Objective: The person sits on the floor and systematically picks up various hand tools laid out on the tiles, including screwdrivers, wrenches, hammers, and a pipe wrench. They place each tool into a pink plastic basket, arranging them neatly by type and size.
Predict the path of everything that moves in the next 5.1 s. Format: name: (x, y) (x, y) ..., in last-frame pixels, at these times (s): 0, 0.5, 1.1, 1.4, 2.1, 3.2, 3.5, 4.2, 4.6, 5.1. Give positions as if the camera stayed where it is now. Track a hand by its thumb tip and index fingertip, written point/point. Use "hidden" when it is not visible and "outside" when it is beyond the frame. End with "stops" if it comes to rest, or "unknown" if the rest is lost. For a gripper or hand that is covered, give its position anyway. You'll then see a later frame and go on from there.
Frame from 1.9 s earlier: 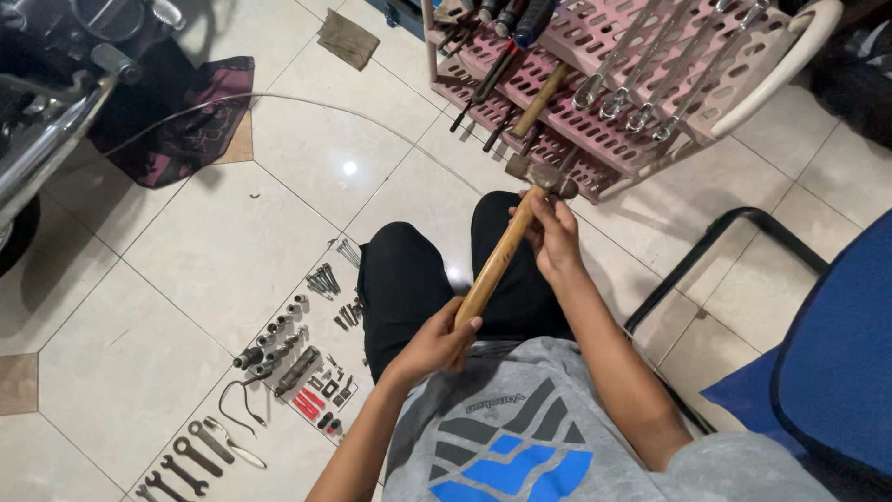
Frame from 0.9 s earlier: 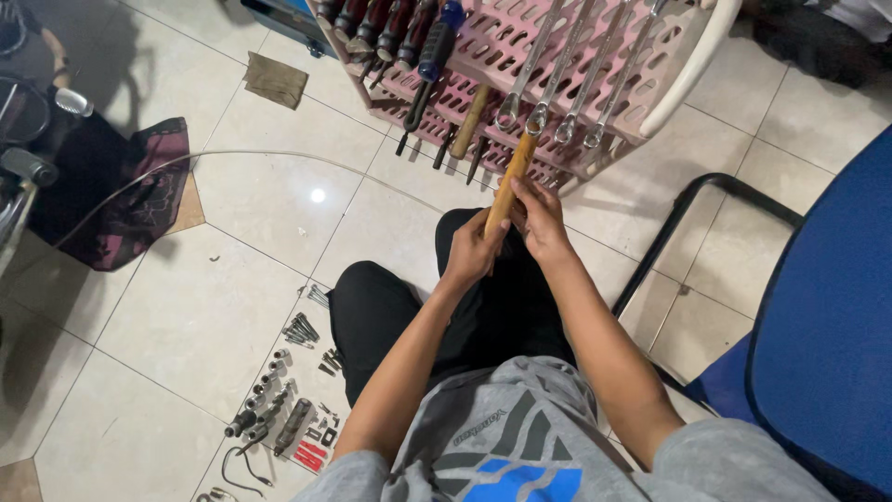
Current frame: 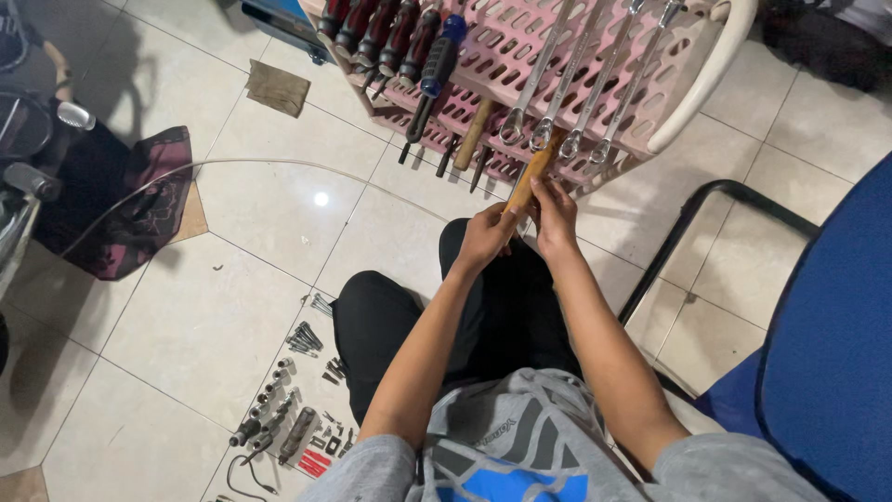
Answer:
hammer with long yellow wooden handle: (535, 167) (499, 178) stops
pink plastic tiered basket rack: (530, 81) (530, 81) (496, 65) (496, 61) (512, 60) (494, 32) (493, 40) outside stops
left hand: (516, 208)/(520, 214) (387, 163)/(385, 151) (310, 25)/(306, 8) (305, 24)/(307, 8) outside outside outside (327, 154)/(325, 126) (349, 321)/(337, 299) (352, 319)/(343, 294)
right hand: (536, 182)/(534, 178) (660, 171)/(670, 159) (668, 114)/(691, 86) (662, 114)/(691, 85) (668, 97)/(697, 68) (655, 84)/(683, 53) (651, 86)/(677, 58) (556, 180)/(602, 140) (441, 296)/(444, 265) (396, 306)/(386, 274)

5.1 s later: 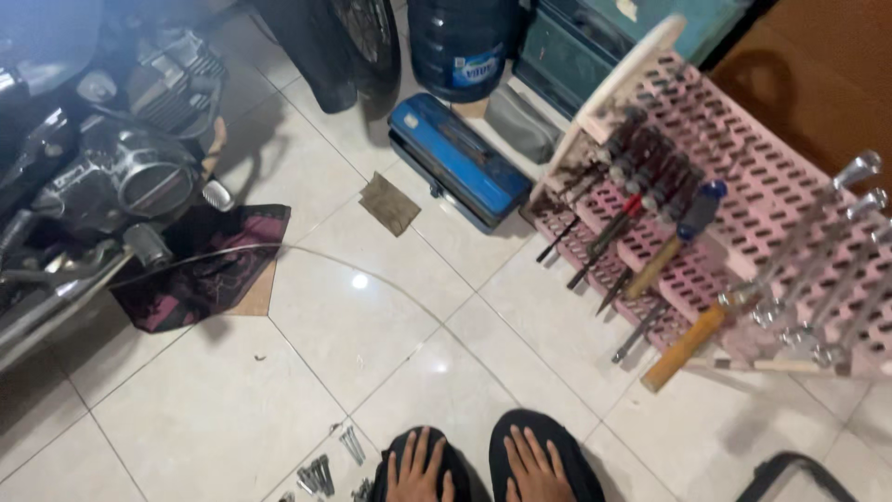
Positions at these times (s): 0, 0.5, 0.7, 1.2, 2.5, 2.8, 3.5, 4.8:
right hand: (513, 476)/(512, 430) (446, 342)/(449, 304) (453, 352)/(458, 310) (490, 428)/(491, 380) outside outside outside (493, 180)/(499, 199)

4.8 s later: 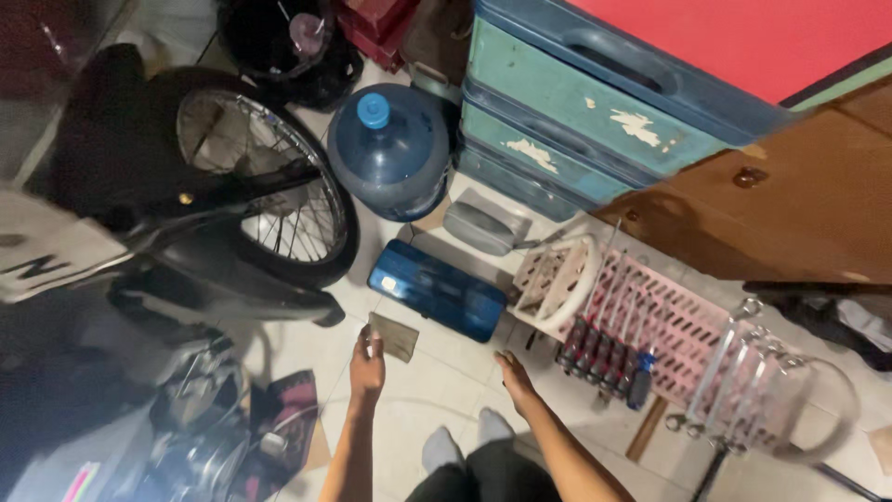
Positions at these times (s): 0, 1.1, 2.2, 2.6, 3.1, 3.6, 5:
blue metal toolbox: (438, 290) (432, 302) outside outside outside outside hidden
left hand: (375, 337)/(367, 329) (359, 279)/(374, 274) outside/(278, 483) outside outside outside unknown
right hand: (496, 351)/(500, 346) (497, 324)/(478, 319) (690, 482)/(616, 460) outside outside outside outside

